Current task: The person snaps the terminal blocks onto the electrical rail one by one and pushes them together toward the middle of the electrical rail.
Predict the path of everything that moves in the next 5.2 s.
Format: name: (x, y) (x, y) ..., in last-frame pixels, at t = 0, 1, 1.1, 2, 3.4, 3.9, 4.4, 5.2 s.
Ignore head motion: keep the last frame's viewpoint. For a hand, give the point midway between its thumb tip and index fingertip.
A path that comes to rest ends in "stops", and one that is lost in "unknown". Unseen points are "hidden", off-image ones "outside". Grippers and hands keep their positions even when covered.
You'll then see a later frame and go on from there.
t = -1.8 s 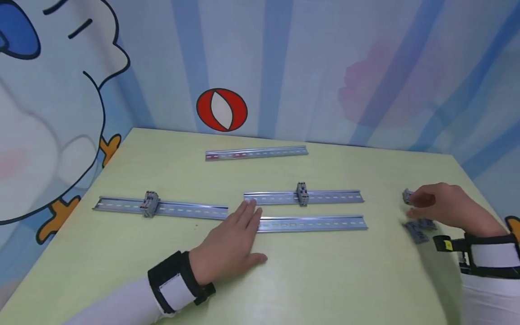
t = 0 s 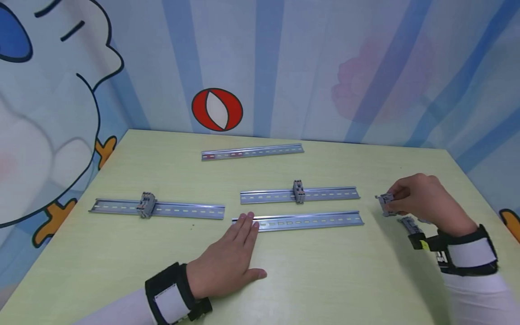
gray terminal block: (388, 204) (358, 215) (358, 215) (357, 214) (300, 219) stops
right hand: (374, 200) (351, 209) (350, 209) (347, 209) (295, 216) (304, 213) (341, 194) (404, 204)

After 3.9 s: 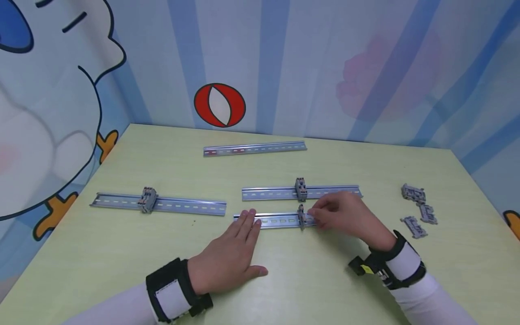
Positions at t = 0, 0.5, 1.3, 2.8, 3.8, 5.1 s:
gray terminal block: (414, 227) (414, 227) (414, 227) (400, 215) (386, 213) (362, 213)
right hand: (305, 211) (344, 193) (407, 203) (388, 210) (374, 207) (353, 204)

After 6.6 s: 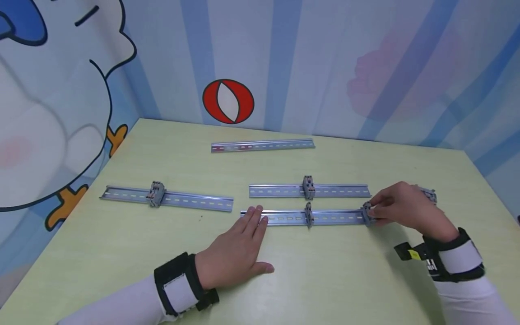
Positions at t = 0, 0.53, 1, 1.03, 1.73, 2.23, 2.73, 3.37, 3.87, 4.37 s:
gray terminal block: (367, 213) (346, 214) (330, 214) (329, 214) (312, 215) stops
right hand: (358, 207) (338, 206) (325, 207) (324, 207) (309, 211) (307, 210) (345, 190) (425, 200) (425, 215) unknown

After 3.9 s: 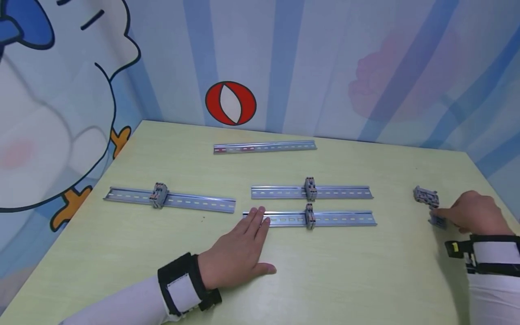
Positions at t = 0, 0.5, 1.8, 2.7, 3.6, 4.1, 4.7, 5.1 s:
gray terminal block: (437, 218) hidden (403, 214) (374, 216) (373, 215) (372, 215) (357, 216) (342, 215)

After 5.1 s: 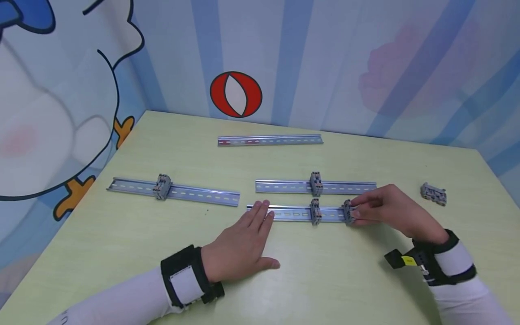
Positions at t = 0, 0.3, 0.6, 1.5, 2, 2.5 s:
gray terminal block: (349, 212) (336, 212) (325, 212) (319, 210) stops
right hand: (345, 205) (334, 206) (323, 205) (317, 207) (331, 167) unknown

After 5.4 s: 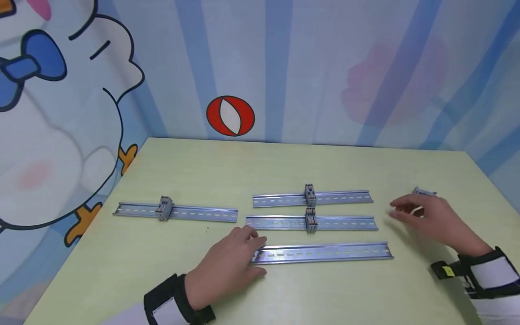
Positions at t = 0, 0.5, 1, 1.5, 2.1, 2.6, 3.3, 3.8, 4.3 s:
gray terminal block: hidden (425, 196) (425, 197) (425, 196) (413, 219) (400, 240) (389, 246) stops
left hand: (265, 250) (275, 274) unknown
right hand: (383, 206) (413, 191) (416, 197) (413, 200) (400, 212) (385, 230) (377, 238) stops

